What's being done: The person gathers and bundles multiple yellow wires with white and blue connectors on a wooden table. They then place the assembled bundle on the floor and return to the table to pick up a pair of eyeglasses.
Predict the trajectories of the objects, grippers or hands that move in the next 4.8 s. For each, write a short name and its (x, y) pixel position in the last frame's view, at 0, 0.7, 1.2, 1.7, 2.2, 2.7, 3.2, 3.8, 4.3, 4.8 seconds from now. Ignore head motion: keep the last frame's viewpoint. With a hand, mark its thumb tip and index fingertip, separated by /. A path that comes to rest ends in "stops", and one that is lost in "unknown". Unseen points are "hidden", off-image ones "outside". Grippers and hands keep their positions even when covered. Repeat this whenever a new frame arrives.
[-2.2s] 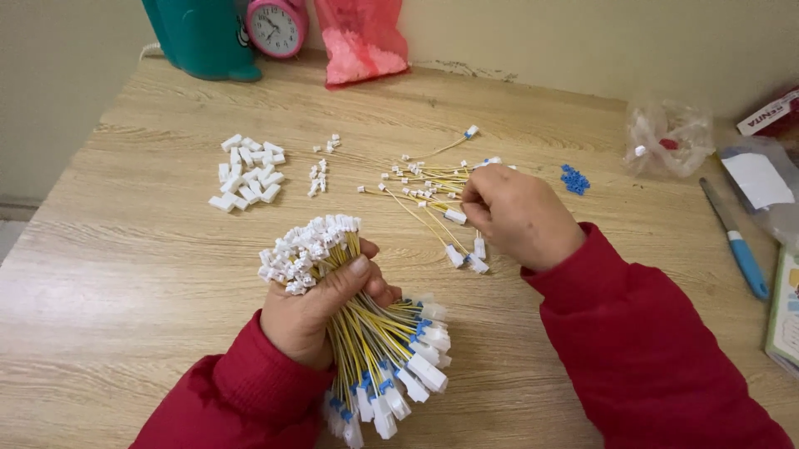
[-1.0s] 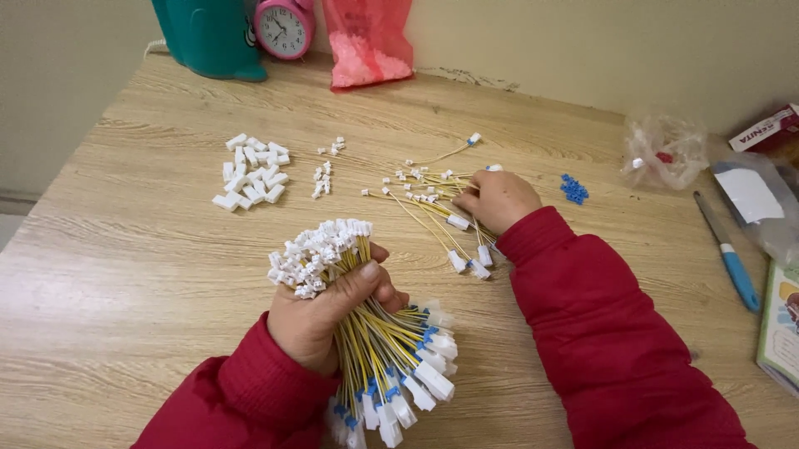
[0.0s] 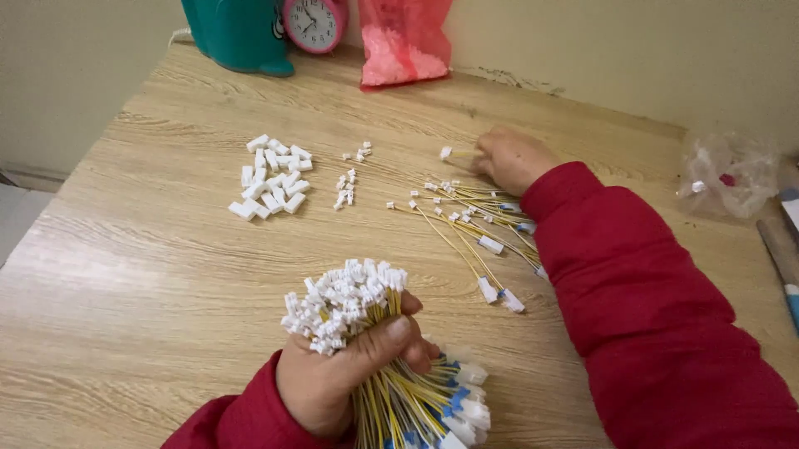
large bundle of yellow wires with white and blue connectors: (382, 368) (374, 372) (375, 372) (365, 378) (357, 373) (372, 410) (411, 417) (435, 419) outside outside
small bunch of yellow wires with connectors: (477, 156) (499, 183) (473, 234) (479, 208) (442, 220) (559, 385) (612, 415) outside hidden hidden
left hand: (404, 327)/(413, 307) (395, 322)/(402, 300) (395, 319)/(404, 300) (380, 315)/(389, 294) (369, 308)/(381, 288) (409, 343)/(413, 323) (449, 362)/(440, 322) (498, 377)/(481, 317) (463, 414)/(485, 362) outside
right hand: (470, 166)/(488, 169) (487, 193)/(504, 195) (447, 254)/(485, 240) (475, 208)/(479, 199) (434, 229)/(454, 221) (526, 315)/(524, 306) (519, 318)/(513, 302) (480, 388)/(472, 398) outside/(459, 436) outside/(487, 447)

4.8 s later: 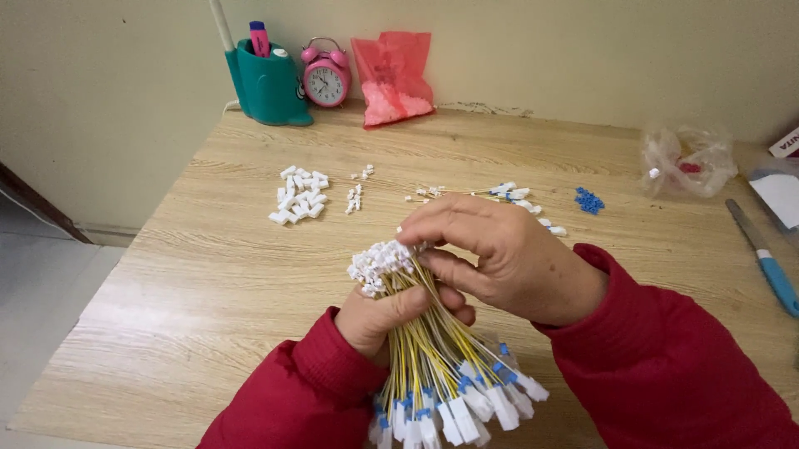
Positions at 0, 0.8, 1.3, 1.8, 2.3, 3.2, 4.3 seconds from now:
large bundle of yellow wires with white and blue connectors: (422, 331) (375, 291) (368, 278) stops
small bunch of yellow wires with connectors: (463, 196) (463, 196) (444, 187) (465, 188) (457, 188) (452, 188) (454, 172)
left hand: (422, 298)/(453, 299) (378, 240)/(391, 236) (372, 243)/(385, 238) stops
right hand: (418, 259)/(400, 240) (492, 182)/(479, 175) (451, 191)/(454, 191) (488, 146)/(487, 156) (456, 192)/(472, 200) (452, 202)/(463, 200) (450, 193)/(462, 180)

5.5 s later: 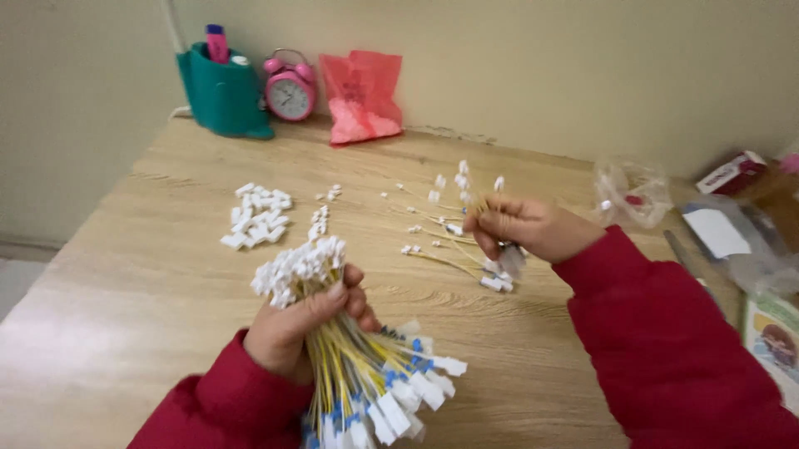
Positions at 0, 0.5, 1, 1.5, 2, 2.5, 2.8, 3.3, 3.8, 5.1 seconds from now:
large bundle of yellow wires with white and blue connectors: (336, 337) (359, 347) (372, 348) (390, 367) (376, 370) (392, 337) (400, 345) (396, 355) (395, 356) (338, 306)
small bunch of yellow wires with connectors: (481, 215) (445, 279) (457, 260) (444, 299) (453, 283) (447, 281) (447, 280) hidden hidden hidden
left hand: (340, 290)/(356, 278) (379, 302)/(389, 286) (393, 302)/(398, 289) (408, 321)/(414, 296) (396, 320)/(401, 300) (418, 292)/(415, 253) (420, 299)/(423, 265) (406, 305)/(395, 264) (414, 318)/(411, 282) (336, 270)/(349, 252)
right hand: (482, 218)/(467, 233) (443, 286)/(418, 289) (452, 262)/(445, 261) (432, 295)/(428, 289) (449, 280)/(441, 289) (432, 273)/(390, 266) (428, 286)/(397, 246) (414, 285)/(377, 251) (376, 321)/(340, 280) (410, 201)/(427, 206)

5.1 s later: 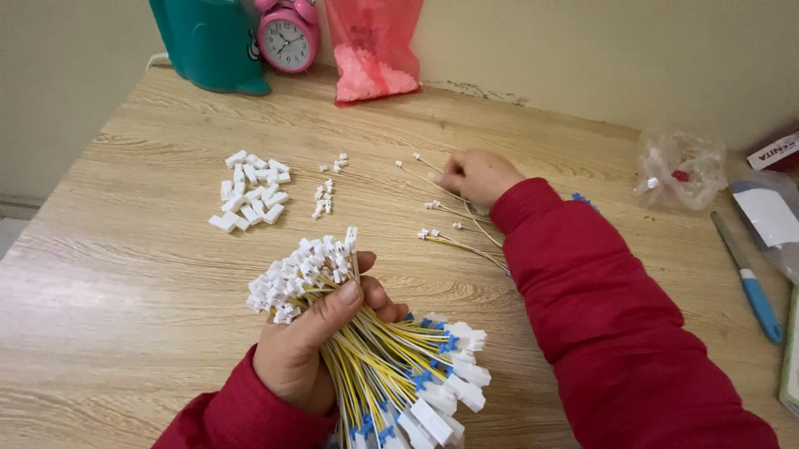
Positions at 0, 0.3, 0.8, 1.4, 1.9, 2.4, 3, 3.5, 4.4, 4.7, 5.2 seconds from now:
large bundle of yellow wires with white and blue connectors: (355, 337) (356, 340) (351, 339) (352, 341) (359, 346) (358, 349) (355, 346) (356, 351) (360, 352) (360, 350) (380, 384)
small bunch of yellow wires with connectors: (471, 222) (471, 222) (432, 160) (459, 138) (488, 202) (469, 205) (489, 207) (518, 181) (473, 226) (467, 229) (532, 237)
left hand: (352, 292)/(367, 261) (355, 292)/(371, 263) (354, 296)/(370, 265) (356, 296)/(371, 263) (361, 298)/(372, 267) (360, 299)/(371, 266) (360, 298)/(372, 265) (360, 301)/(372, 268) (363, 302)/(374, 268) (361, 298)/(372, 266) (390, 337)/(411, 295)
right hand: (433, 178)/(452, 183) (456, 135)/(462, 146) (428, 171)/(440, 177) (454, 151)/(459, 160) (469, 213)/(482, 215) (459, 215)/(476, 214) (481, 211)/(499, 216) (512, 192)/(529, 204) (462, 235)/(487, 229) (457, 242)/(480, 239) (524, 239)/(506, 234)

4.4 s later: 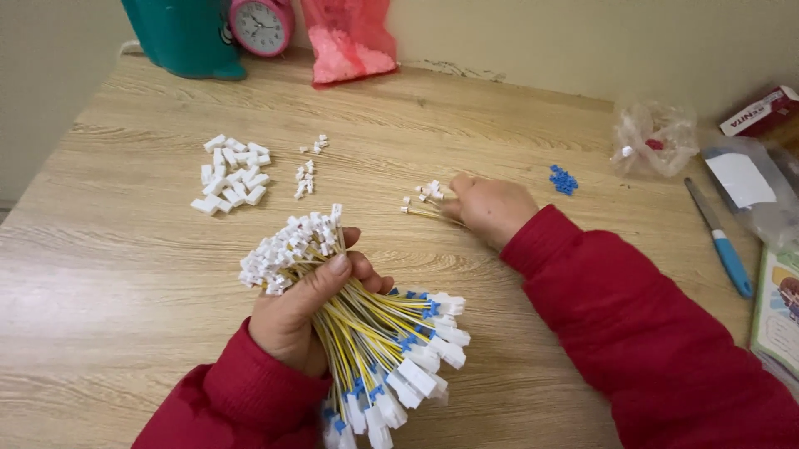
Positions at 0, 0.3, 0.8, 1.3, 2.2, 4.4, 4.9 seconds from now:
large bundle of yellow wires with white and blue connectors: (342, 313) (342, 312) (360, 335) (460, 406) (513, 320) hidden hidden
small bunch of yellow wires with connectors: (452, 200) (447, 203) (499, 197) (533, 263) (591, 251) hidden hidden
left hand: (342, 265)/(353, 236) (340, 262)/(351, 235) (366, 290)/(386, 254) (535, 339)/(521, 348) (523, 266)/(507, 216) unknown
right hand: (442, 208)/(466, 202) (438, 216)/(460, 213) (494, 200)/(478, 198) (537, 260)/(529, 254) (605, 278)/(552, 193) (707, 167)/(701, 166) (694, 158)/(694, 166)

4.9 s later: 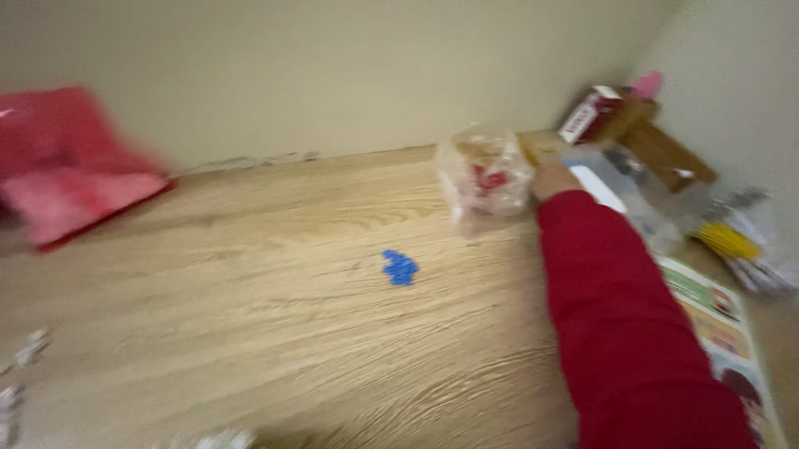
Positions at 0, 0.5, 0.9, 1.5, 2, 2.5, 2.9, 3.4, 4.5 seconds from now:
thin rubber band: (513, 204) (444, 236) outside outside outside outside outside hidden hidden
right hand: (541, 179)/(545, 184) (446, 226)/(450, 219) outside outside outside outside outside outside outside

